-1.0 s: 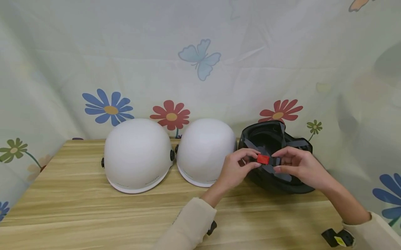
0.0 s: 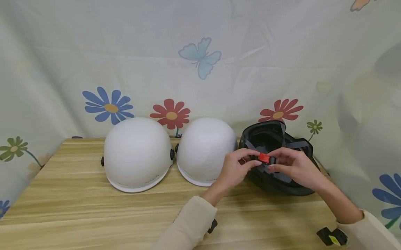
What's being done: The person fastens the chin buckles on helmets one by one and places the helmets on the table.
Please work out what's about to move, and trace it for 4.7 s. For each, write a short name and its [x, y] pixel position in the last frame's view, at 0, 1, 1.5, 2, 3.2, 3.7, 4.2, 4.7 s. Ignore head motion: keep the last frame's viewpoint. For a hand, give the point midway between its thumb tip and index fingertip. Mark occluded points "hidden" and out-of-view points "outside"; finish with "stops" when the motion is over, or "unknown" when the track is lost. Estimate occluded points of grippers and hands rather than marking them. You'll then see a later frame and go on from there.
left hand: [255, 158] [248, 164] [247, 170] [246, 170] [243, 172] [243, 173] [243, 173] [245, 171]
right hand: [263, 161] [270, 159] [275, 160] [276, 167] [265, 186] [265, 176] [271, 156] [285, 141]

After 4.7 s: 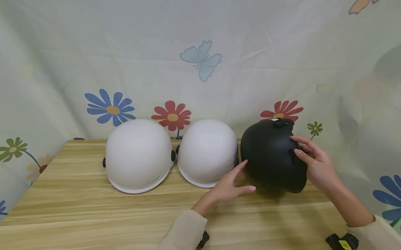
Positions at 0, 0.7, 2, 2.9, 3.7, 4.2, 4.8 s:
black helmet: [274, 156] [276, 157] [282, 155] [284, 158] [279, 163] [274, 164] [272, 160]
right hand: [285, 142] [290, 147] [313, 150] [314, 158] [303, 168] [294, 173] [291, 170]

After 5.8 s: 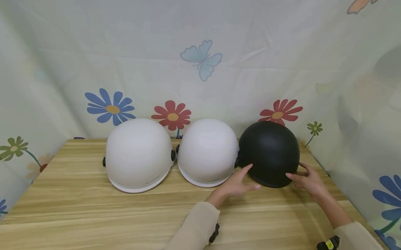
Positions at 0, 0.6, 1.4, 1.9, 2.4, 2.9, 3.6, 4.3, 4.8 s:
left hand: [251, 173] [246, 175] [230, 178] [217, 183] [197, 177] [183, 168] [179, 164] stops
right hand: [287, 166] [284, 167] [272, 170] [272, 172] [270, 172] [265, 173] [247, 169] [233, 163] [232, 162]

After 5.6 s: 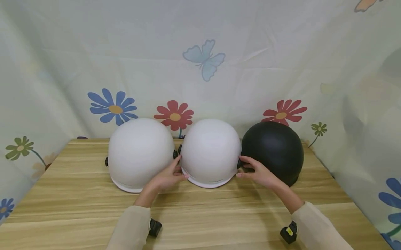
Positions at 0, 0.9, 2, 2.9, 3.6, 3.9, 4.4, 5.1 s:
white helmet: [211, 153] [211, 155] [214, 153] [216, 152] [215, 148] [215, 147] [215, 147] [218, 145]
left hand: [181, 163] [180, 165] [183, 164] [186, 162] [187, 157] [186, 155] [188, 153] [192, 147]

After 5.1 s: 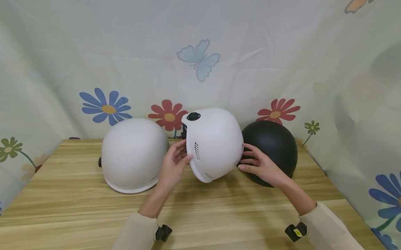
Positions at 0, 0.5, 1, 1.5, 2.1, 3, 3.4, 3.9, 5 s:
left hand: [187, 147] [192, 145] [199, 148] [202, 153] [205, 158] [212, 166] [216, 168] [217, 171] [213, 180]

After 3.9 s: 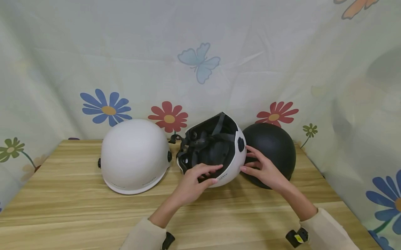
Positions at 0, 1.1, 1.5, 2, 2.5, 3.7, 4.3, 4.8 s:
white helmet: [212, 150] [213, 153] [213, 154] [213, 155] [214, 156] stops
left hand: [216, 172] [212, 181] [208, 180] [185, 161] [172, 152] [170, 145] stops

